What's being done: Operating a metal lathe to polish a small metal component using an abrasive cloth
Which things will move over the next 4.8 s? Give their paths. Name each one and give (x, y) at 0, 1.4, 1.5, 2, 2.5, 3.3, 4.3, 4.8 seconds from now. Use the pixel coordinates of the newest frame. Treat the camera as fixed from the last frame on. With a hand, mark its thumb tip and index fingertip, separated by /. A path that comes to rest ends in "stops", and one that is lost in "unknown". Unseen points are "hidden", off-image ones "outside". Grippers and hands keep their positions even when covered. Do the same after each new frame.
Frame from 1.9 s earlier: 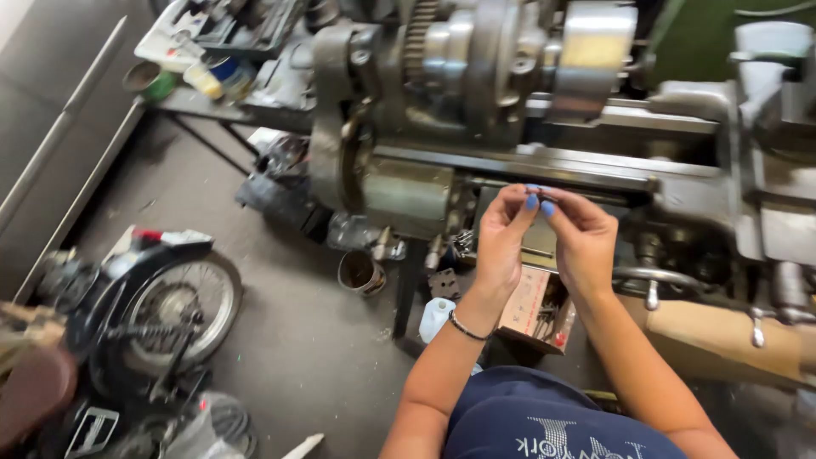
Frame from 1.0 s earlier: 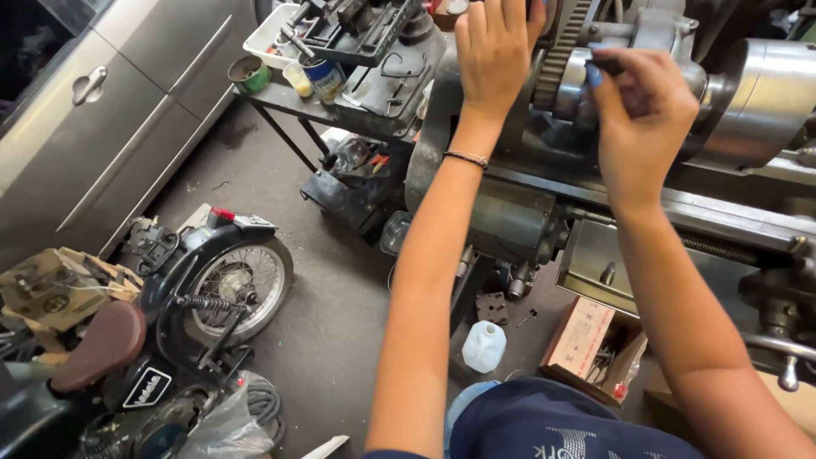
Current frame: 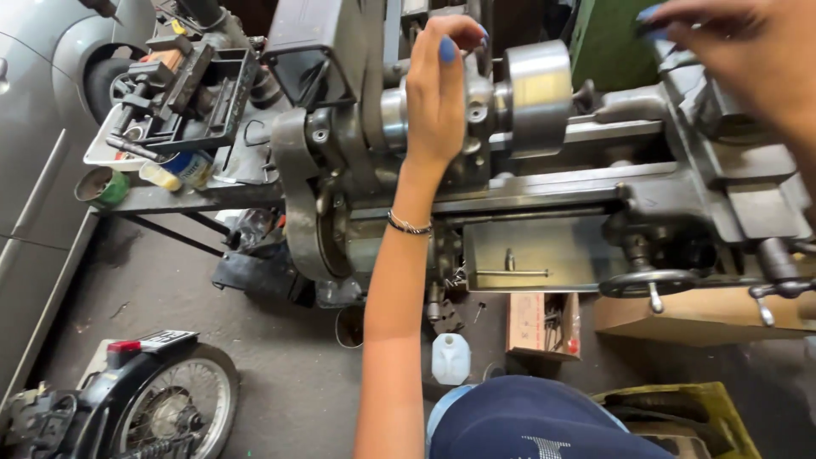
small dark abrasive cloth: (650, 27) (592, 92) stops
left hand: (451, 47)/(484, 42) (514, 51)/(525, 44) (512, 50)/(524, 45) stops
right hand: (658, 32)/(649, 25) (632, 81)/(603, 92) (632, 82)/(603, 93) (624, 88)/(601, 97) (619, 99)/(600, 97) stops

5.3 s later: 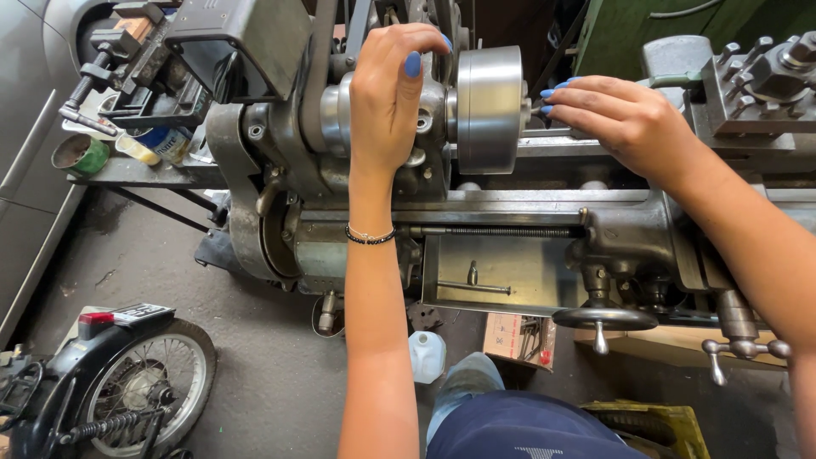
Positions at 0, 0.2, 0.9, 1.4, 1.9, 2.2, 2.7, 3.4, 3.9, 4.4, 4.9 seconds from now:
small dark abrasive cloth: (544, 108) (544, 109) (544, 109) (544, 110) (544, 109) (543, 109) (543, 109) (544, 108) (574, 76) (556, 97) (544, 108)
right hand: (568, 119)/(551, 111) (568, 117)/(552, 111) (571, 116)/(552, 110) (572, 116)/(551, 111) (569, 118)/(551, 111) (570, 118)/(551, 112) (569, 118)/(551, 112) (568, 118)/(551, 111) (600, 78)/(579, 70) (595, 95)/(556, 100) (590, 97)/(555, 110)

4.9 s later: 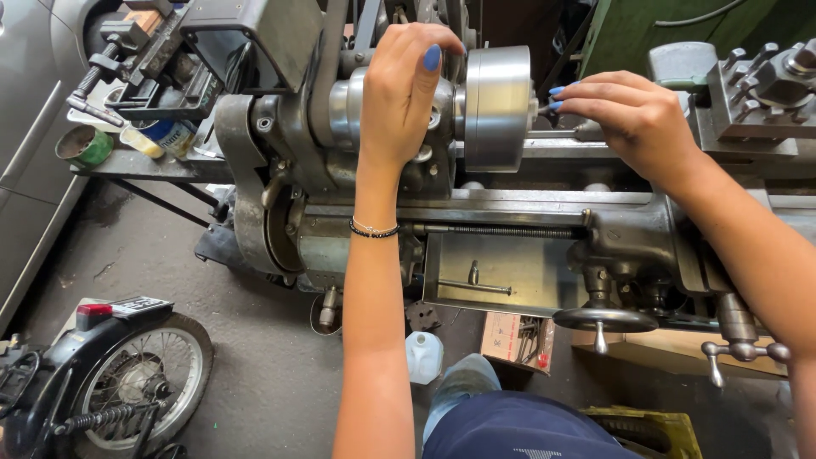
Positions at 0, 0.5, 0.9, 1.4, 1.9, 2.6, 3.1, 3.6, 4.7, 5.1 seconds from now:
small dark abrasive cloth: (552, 107) (551, 106) (550, 106) (550, 107) (551, 107) (552, 107) (551, 107) (551, 107) (588, 80) (606, 70)
right hand: (598, 97)/(563, 109) (591, 100)/(561, 110) (592, 100)/(560, 110) (593, 100)/(560, 110) (594, 100)/(560, 109) (593, 99)/(561, 108) (594, 99)/(561, 109) (597, 99)/(561, 108) (594, 88)/(611, 58) (604, 82)/(610, 42)

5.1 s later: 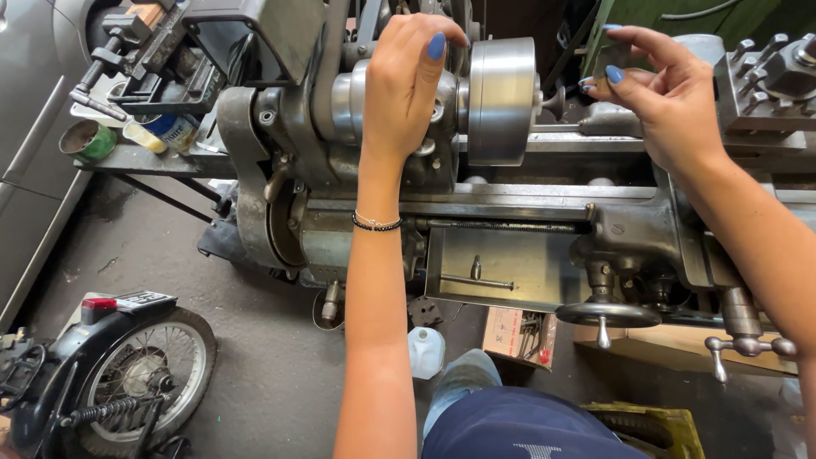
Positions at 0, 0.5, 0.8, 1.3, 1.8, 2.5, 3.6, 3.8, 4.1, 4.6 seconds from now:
small dark abrasive cloth: (609, 64) (591, 84) (574, 92) (563, 95) stops
right hand: (607, 76)/(614, 35) (603, 79)/(590, 81) (603, 88)/(574, 96) (598, 91)/(568, 103) stops

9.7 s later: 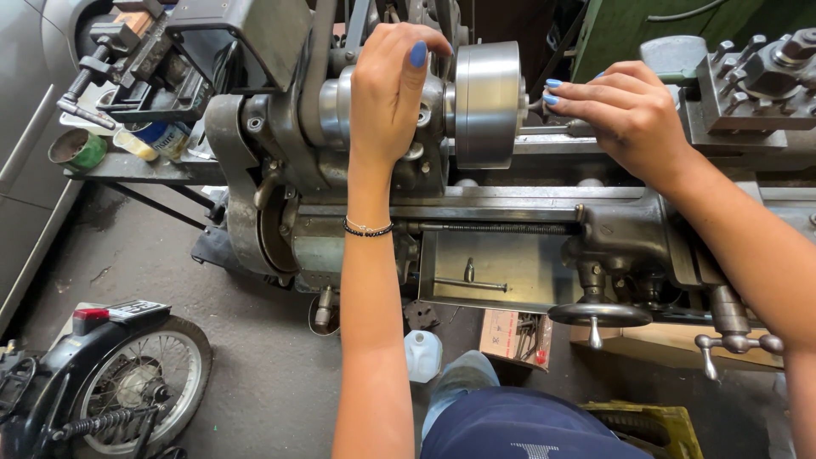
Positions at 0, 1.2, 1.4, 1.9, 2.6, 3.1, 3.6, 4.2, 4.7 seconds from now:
small dark abrasive cloth: (551, 94) (550, 94) (550, 94) (550, 94) (551, 94) (551, 94) (569, 81) (553, 94) (552, 96)
right hand: (579, 98)/(554, 104) (582, 96)/(554, 104) (577, 99)/(555, 103) (580, 97)/(554, 103) (579, 98)/(555, 104) (582, 97)/(555, 102) (603, 89)/(572, 78) (587, 98)/(554, 100) (580, 98)/(554, 102)

